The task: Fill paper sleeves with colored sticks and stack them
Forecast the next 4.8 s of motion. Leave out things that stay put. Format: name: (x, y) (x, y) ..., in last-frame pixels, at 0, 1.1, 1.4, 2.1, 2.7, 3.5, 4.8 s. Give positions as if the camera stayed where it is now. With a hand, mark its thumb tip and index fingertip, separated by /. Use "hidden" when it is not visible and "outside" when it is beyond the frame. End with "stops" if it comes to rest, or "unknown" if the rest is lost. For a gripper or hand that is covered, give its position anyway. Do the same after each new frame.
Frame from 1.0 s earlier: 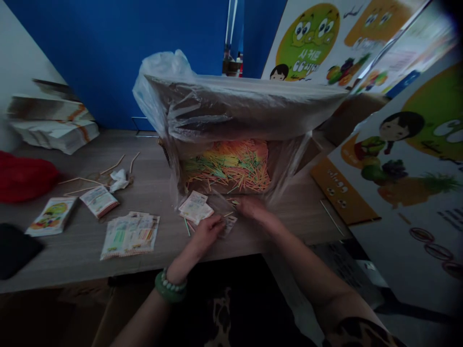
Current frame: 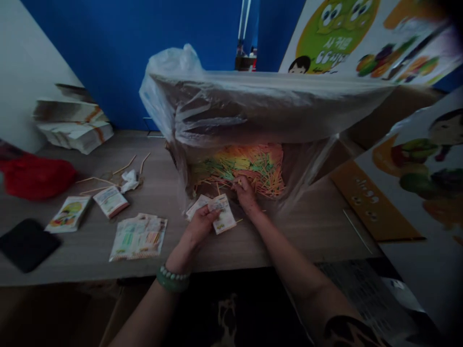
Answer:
printed paper sleeve: (221, 213) (208, 214) (209, 215) (208, 216) (200, 222) (155, 247) (155, 246)
bunch of orange and yellow sticks: (238, 182) (220, 197) (222, 195) (213, 201) (197, 228) hidden hidden
left hand: (225, 208)/(224, 209) (212, 217)/(212, 223) (215, 219)/(212, 227) (212, 219)/(214, 221) (193, 224)/(197, 222) (179, 240)/(183, 237) (209, 229)/(204, 226)
right hand: (234, 184)/(233, 185) (221, 185)/(222, 189) (224, 183)/(223, 187) (209, 199)/(211, 204) (198, 224)/(195, 212) unknown

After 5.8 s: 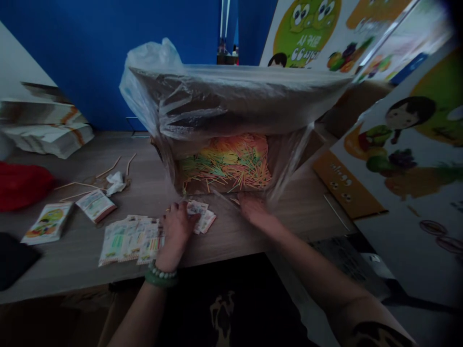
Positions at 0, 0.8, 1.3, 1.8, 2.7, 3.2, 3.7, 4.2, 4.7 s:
printed paper sleeve: (195, 209) (188, 209) (183, 209) (180, 212) (220, 175) (198, 188) (201, 209) (215, 195) (226, 184)
left hand: (195, 212)/(188, 206) (184, 205)/(188, 204) (179, 214)/(180, 202) (171, 208)/(173, 205) (218, 171)/(220, 170) (197, 183)/(193, 180) (202, 202)/(204, 204) (209, 181)/(214, 181) (228, 180)/(225, 182)
right hand: (243, 201)/(237, 198) (225, 179)/(219, 174) (219, 169)/(217, 171) (231, 167)/(230, 166) (205, 176)/(202, 178) (220, 172)/(220, 172) (219, 174)/(219, 173) (220, 177)/(214, 171) (225, 169)/(223, 166)

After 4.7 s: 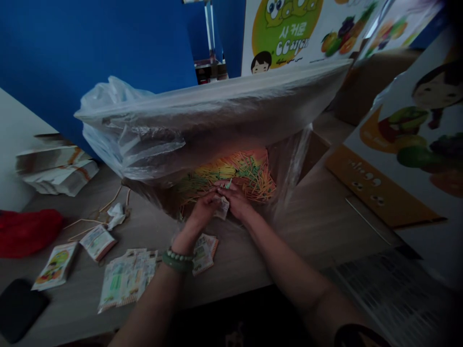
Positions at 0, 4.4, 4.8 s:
printed paper sleeve: (221, 206) (218, 265) (202, 261)
bunch of green sticks: (228, 185) (241, 242) (237, 251)
left hand: (223, 202)/(220, 204) (216, 262)/(213, 254) (204, 256)/(205, 253)
right hand: (218, 189)/(217, 184) (232, 247)/(229, 244) (228, 254)/(227, 250)

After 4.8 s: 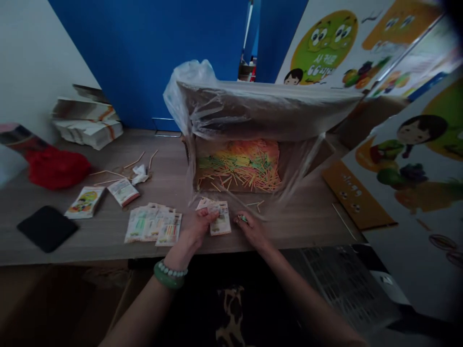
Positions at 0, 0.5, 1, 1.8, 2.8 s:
printed paper sleeve: (219, 218) (229, 212) (237, 210) (235, 207) (191, 225)
bunch of green sticks: (243, 220) (258, 199) (248, 189) (231, 206) hidden
left hand: (223, 213)/(221, 214) (232, 211)/(227, 214) (239, 211)/(233, 212) (230, 198)/(232, 200) (201, 216)/(203, 218)
right hand: (237, 220)/(234, 219) (251, 196)/(251, 196) (249, 180)/(248, 183) (233, 187)/(226, 192) (203, 221)/(205, 225)

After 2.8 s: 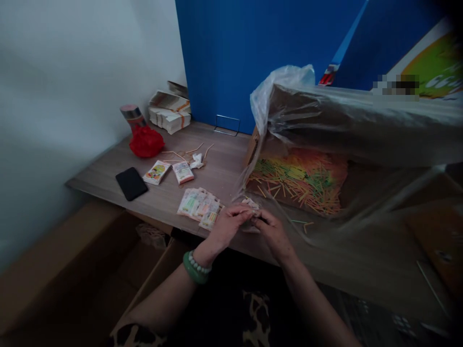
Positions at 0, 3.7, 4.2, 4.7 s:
printed paper sleeve: (250, 218) (203, 212) stops
printed paper sleeve: hidden (258, 203) (248, 197) (245, 199)
left hand: (254, 213)/(253, 215) (265, 198)/(261, 202) (254, 195)/(252, 200) (251, 196)/(248, 201)
right hand: (250, 219)/(250, 223) (267, 191)/(264, 202) unknown

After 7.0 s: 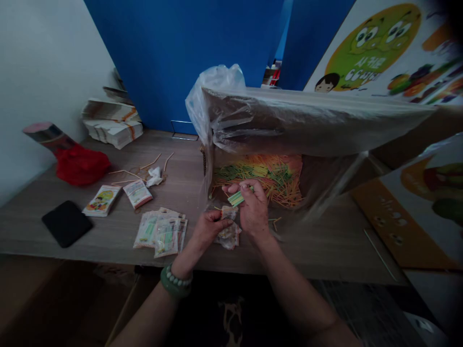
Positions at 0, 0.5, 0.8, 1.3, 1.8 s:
printed paper sleeve: (226, 220) (225, 220) (217, 221) (201, 242) (158, 225)
bunch of green sticks: (238, 197) (229, 207) (221, 209) (204, 242) hidden
right hand: (243, 185)/(242, 186) (231, 196)/(231, 200) (222, 208)/(217, 202) (216, 233)/(217, 238) (229, 232)/(232, 225)

